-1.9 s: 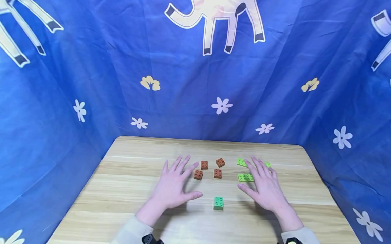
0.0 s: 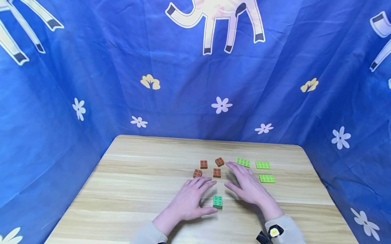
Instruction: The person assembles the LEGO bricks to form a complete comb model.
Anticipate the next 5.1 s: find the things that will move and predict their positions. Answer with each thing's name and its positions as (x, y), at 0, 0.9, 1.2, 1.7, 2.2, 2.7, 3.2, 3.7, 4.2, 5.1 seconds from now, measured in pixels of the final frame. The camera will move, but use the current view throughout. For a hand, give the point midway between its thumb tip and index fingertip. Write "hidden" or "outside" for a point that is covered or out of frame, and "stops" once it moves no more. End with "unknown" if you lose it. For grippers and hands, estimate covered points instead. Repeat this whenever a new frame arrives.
brown square brick: (217, 173) (217, 173) (217, 173) (217, 173) (218, 173) (218, 173) (218, 174) (220, 177) (221, 186) (220, 197)
left hand: (206, 196) (211, 201) stops
right hand: (216, 174) (210, 174) (208, 173) (206, 172) (205, 173) (206, 173) (206, 175) (207, 179) (208, 188) (207, 199)

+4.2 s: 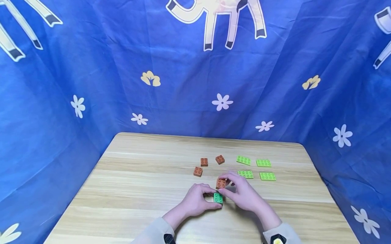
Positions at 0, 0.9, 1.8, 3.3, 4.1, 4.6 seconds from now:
brown square brick: (221, 184) (220, 194) stops
right hand: (208, 185) (207, 196) (206, 198) stops

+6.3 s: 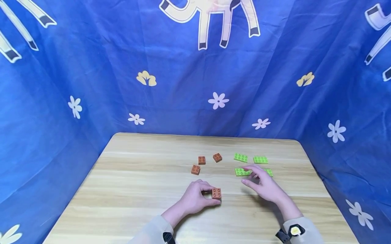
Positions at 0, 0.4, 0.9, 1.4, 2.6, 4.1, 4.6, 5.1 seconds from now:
lime green rectangular plate: (266, 172) (266, 172) (266, 172) (264, 173) (260, 169) (237, 176) (230, 181) (225, 187)
right hand: (232, 175) (242, 172) (251, 171) (255, 172) (252, 169) (228, 176) (220, 182) (215, 188)

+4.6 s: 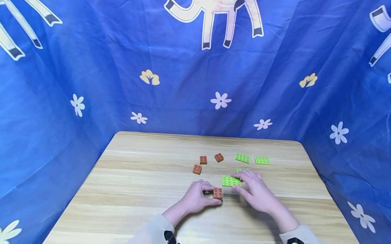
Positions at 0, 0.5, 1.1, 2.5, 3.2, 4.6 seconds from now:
lime green rectangular plate: (232, 181) (226, 187) (224, 190) stops
right hand: (222, 182) (217, 188) (213, 192) stops

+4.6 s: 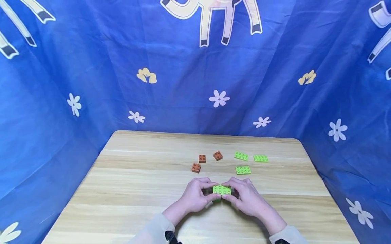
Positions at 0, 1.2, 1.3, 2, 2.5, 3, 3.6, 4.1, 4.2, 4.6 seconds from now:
left hand: (211, 192) (210, 191) (210, 191) (194, 174) (188, 167) stops

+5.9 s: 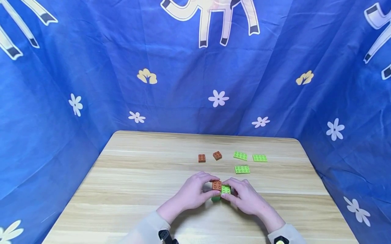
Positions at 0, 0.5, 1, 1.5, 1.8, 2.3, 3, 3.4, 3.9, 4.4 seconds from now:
right hand: (210, 191) (210, 191) (210, 191) (210, 192) (210, 191) (210, 191) (211, 191) (220, 181) (231, 169) (234, 168)

